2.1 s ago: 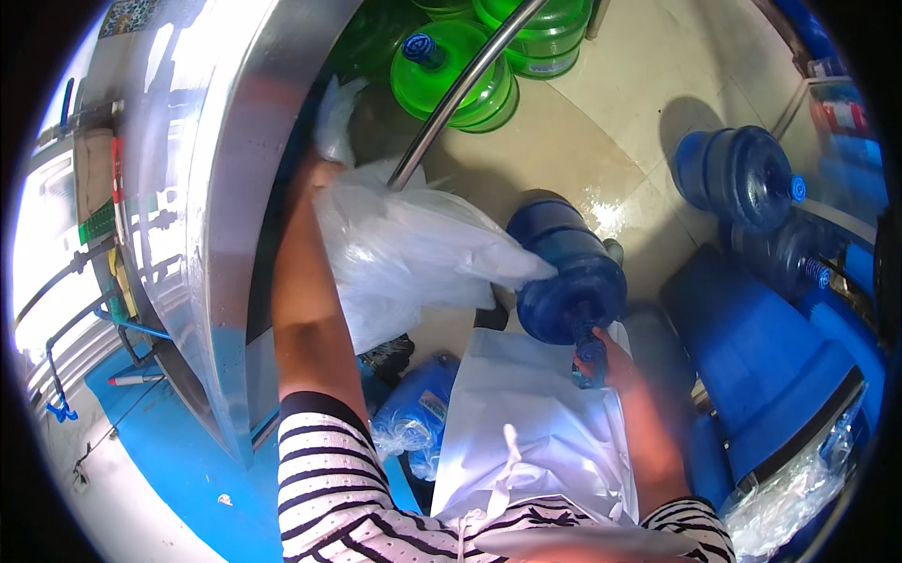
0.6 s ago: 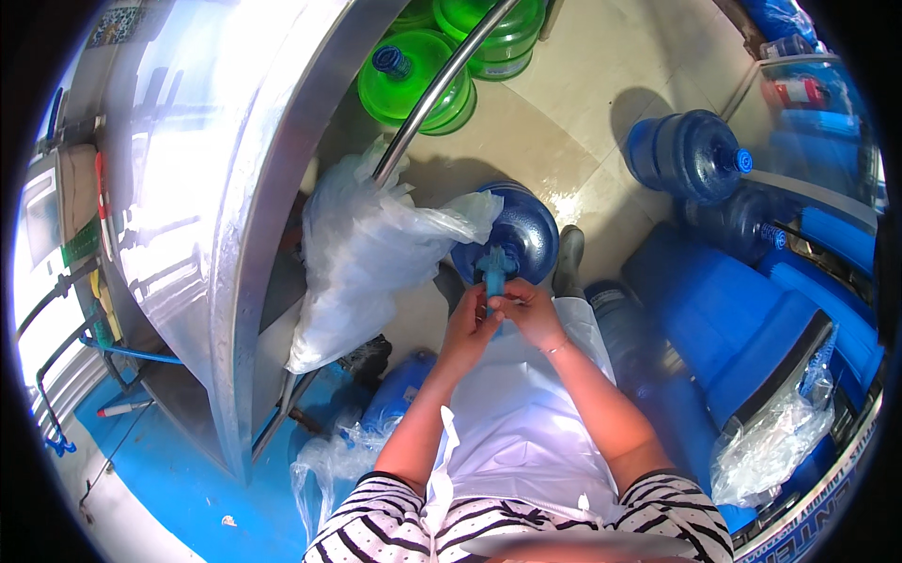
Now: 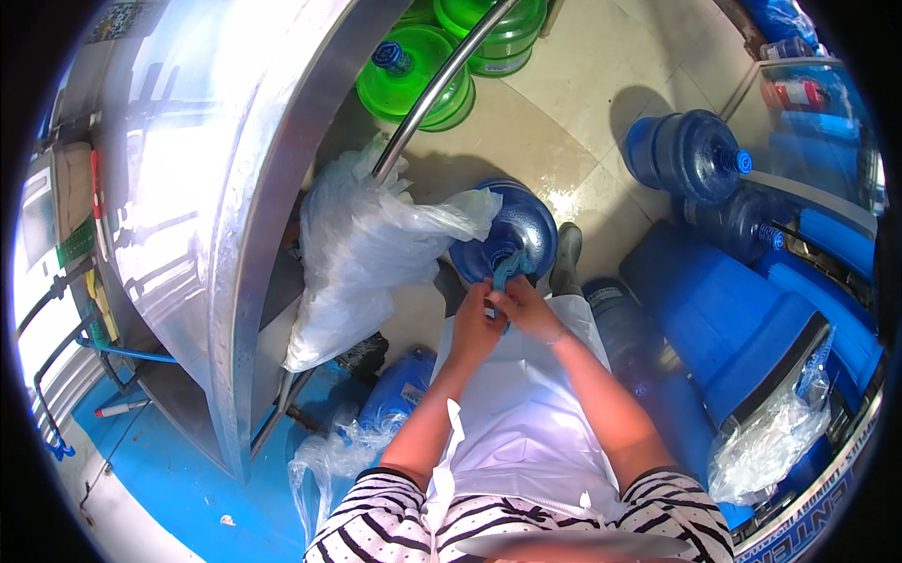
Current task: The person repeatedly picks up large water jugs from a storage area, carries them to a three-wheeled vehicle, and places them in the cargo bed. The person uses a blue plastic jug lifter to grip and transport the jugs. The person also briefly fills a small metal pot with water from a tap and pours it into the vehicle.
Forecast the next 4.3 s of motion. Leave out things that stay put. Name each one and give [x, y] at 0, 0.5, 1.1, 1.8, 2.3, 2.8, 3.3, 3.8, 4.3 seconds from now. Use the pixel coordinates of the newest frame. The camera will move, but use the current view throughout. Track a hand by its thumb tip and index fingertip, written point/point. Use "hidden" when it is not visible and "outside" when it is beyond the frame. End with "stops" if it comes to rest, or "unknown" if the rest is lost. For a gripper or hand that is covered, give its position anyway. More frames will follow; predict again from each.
light blue plastic jug lifter: [506, 276] [511, 274] [499, 262] [479, 249] [498, 250] [498, 250] [506, 257] [510, 252] [525, 254]
bundle of white plastic bags: [366, 251] [366, 251] [366, 251] [353, 243] [353, 258] [352, 284] [372, 265] stops
left hand: [504, 310]/[494, 291] [509, 305]/[503, 281] [459, 279]/[452, 280] [415, 246]/[405, 212] [370, 317]/[367, 292] [366, 294]/[351, 273] [471, 262]/[465, 251] [478, 278]/[493, 251] [486, 261]/[504, 253]
right hand: [491, 297]/[490, 282] [506, 294]/[500, 278] [520, 263]/[520, 253] [506, 251]/[521, 202] [375, 315]/[344, 286] [459, 238]/[451, 219] [534, 247]/[523, 257] [483, 263]/[487, 261] [468, 260]/[475, 252]

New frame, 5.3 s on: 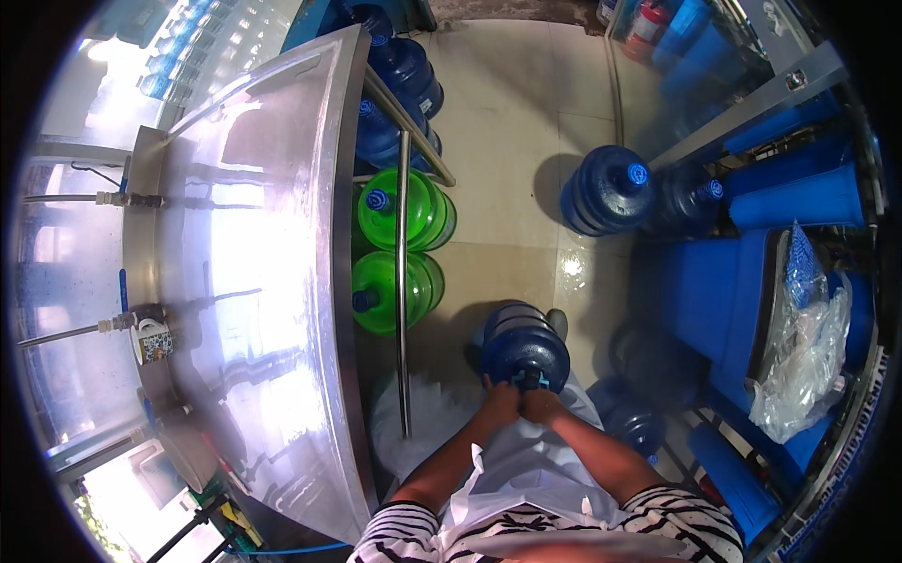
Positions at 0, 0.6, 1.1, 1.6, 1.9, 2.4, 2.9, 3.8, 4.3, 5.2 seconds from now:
large blue water jug: [523, 348] [574, 363] [542, 169] [510, 13] outside outside outside outside outside outside
light blue plastic jug lifter: [528, 380] [609, 436] [589, 150] outside outside outside outside outside outside outside
left hand: [515, 407]/[514, 398] [575, 447]/[574, 428] [607, 244]/[602, 230] [549, 47]/[544, 43] outside outside outside outside outside outside
right hand: [523, 405]/[526, 406] [592, 446]/[596, 436] [604, 252]/[608, 246] [554, 68]/[563, 69] [545, 3]/[554, 12] outside outside outside outside outside

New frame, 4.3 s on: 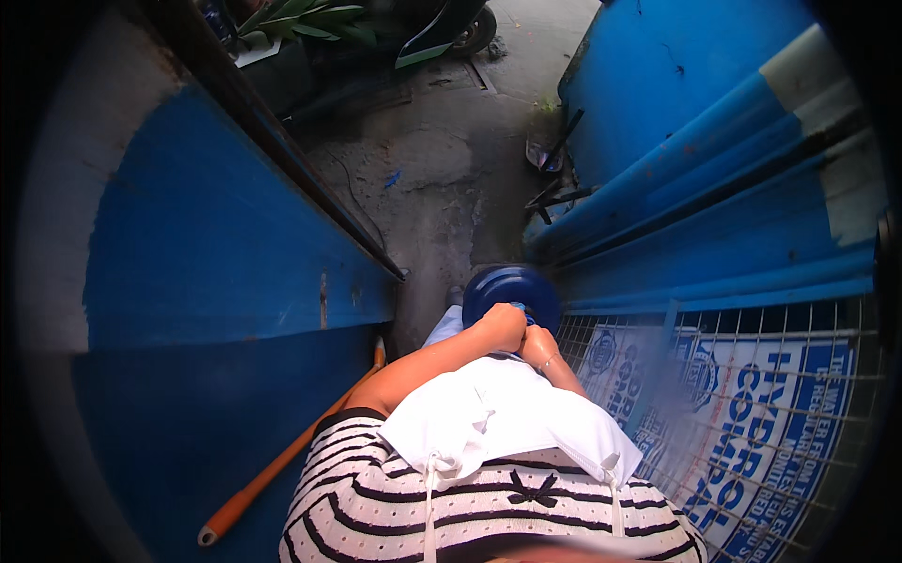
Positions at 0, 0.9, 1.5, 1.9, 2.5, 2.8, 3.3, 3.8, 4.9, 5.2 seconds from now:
large blue water jug: [510, 294] [412, 115] [273, 106] [224, 131] [152, 150] [145, 142] [142, 131] [140, 130] [152, 125] [154, 127]
light blue plastic jug lifter: [520, 308] [425, 113] [287, 98] [232, 122] [159, 143] [153, 132] [145, 117] [143, 119] [146, 132] [147, 134]
left hand: [513, 335]/[513, 331] [435, 124]/[434, 123] [302, 98]/[301, 98] [239, 115]/[237, 117] [165, 135]/[166, 136] [151, 131]/[151, 130] [144, 123]/[143, 116] [142, 125]/[142, 117] [135, 140]/[137, 141] [137, 137]/[139, 141]
right hand: [514, 340]/[519, 339] [442, 136]/[446, 137] [309, 103]/[313, 103] [250, 120]/[255, 119] [171, 140]/[175, 138] [155, 136]/[160, 134] [143, 123]/[147, 119] [141, 124]/[144, 115] [135, 138]/[139, 140] [138, 139]/[143, 142]

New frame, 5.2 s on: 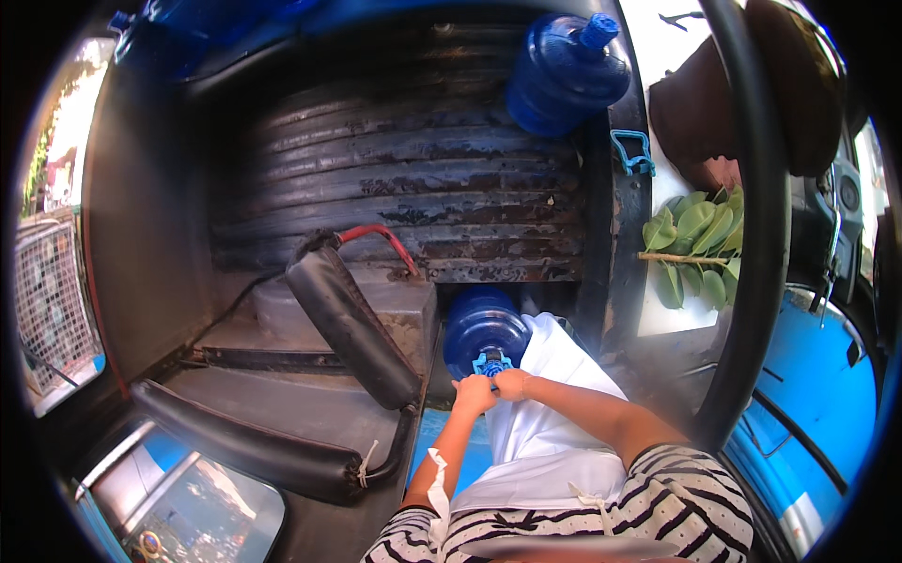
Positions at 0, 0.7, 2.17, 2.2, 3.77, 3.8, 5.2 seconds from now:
large blue water jug: [486, 332] [500, 345] [490, 213] [486, 208] [492, 164] [488, 160] [176, 140]
light blue plastic jug lifter: [492, 367] [511, 391] [475, 240] [469, 234] [506, 142] [491, 134] [150, 137]
left hand: [492, 396]/[486, 390] [509, 427]/[506, 417] [488, 303]/[473, 287] [491, 295]/[476, 281] [565, 180]/[549, 165] [549, 169]/[539, 155] [134, 150]/[138, 151]
right hand: [492, 396]/[494, 389] [510, 429]/[513, 419] [491, 288]/[493, 280] [493, 275]/[492, 264] [493, 134]/[501, 139] [483, 126]/[489, 131] [137, 114]/[145, 113]

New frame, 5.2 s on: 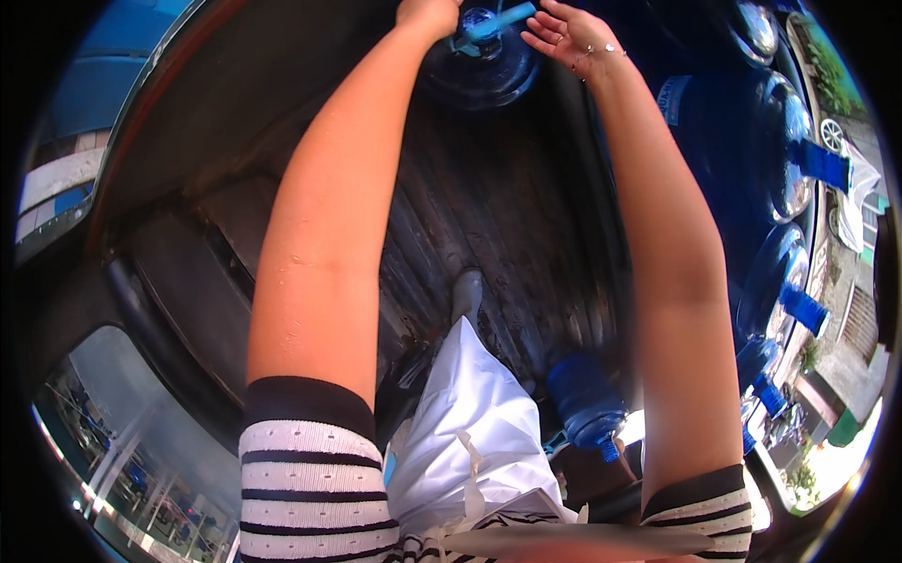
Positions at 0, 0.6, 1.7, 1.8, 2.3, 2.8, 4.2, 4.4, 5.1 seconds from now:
light blue plastic jug lifter: [488, 28] [554, 69] [612, 468] [609, 464] [603, 445] [583, 418] [327, 97] [304, 105] [549, 404]
large blue water jug: [588, 401] [588, 401] [588, 401] [588, 401] [587, 406] [575, 393] [379, 130] stops
left hand: outside [520, 41]/[519, 27] [603, 466]/[597, 464] [601, 462]/[594, 461] [582, 464]/[586, 454] [581, 453]/[586, 444] [283, 107]/[285, 105] [266, 140]/[269, 140] [417, 402]/[404, 385]
right hand: outside/[539, 4] [581, 255]/[578, 243] [611, 481]/[611, 478] [609, 474]/[608, 471] [621, 450]/[611, 446] [589, 414]/[576, 427] [364, 86]/[363, 81] [341, 75]/[332, 69] [545, 409]/[545, 401]

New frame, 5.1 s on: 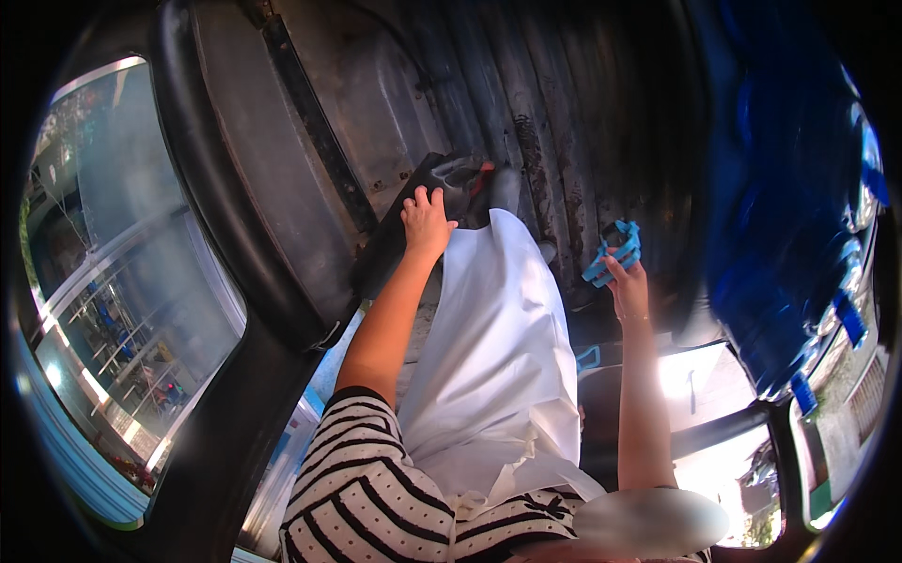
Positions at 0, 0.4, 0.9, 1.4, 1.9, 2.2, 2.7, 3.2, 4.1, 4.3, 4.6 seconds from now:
light blue plastic jug lifter: [615, 253] [594, 300] [539, 346] [477, 381] [400, 400] [374, 387] [381, 400] [390, 425] [382, 450] [383, 463] [375, 468]
left hand: [448, 223]/[438, 192] [438, 204]/[429, 185] [439, 190]/[433, 173] [452, 186]/[446, 178] [399, 370]/[406, 372] [367, 377]/[372, 378] [381, 395]/[386, 394] [402, 429]/[404, 429] [385, 453]/[387, 452] [387, 465]/[387, 464] [375, 469]/[375, 469]
right hand: [610, 258]/[609, 251] [591, 299]/[593, 294] [537, 354]/[543, 347] [479, 382]/[486, 376] [407, 407]/[403, 396] [373, 389]/[378, 386] [374, 405]/[381, 404] [376, 424]/[380, 423] [377, 448]/[379, 448] [379, 461]/[380, 461] [372, 466]/[373, 465]

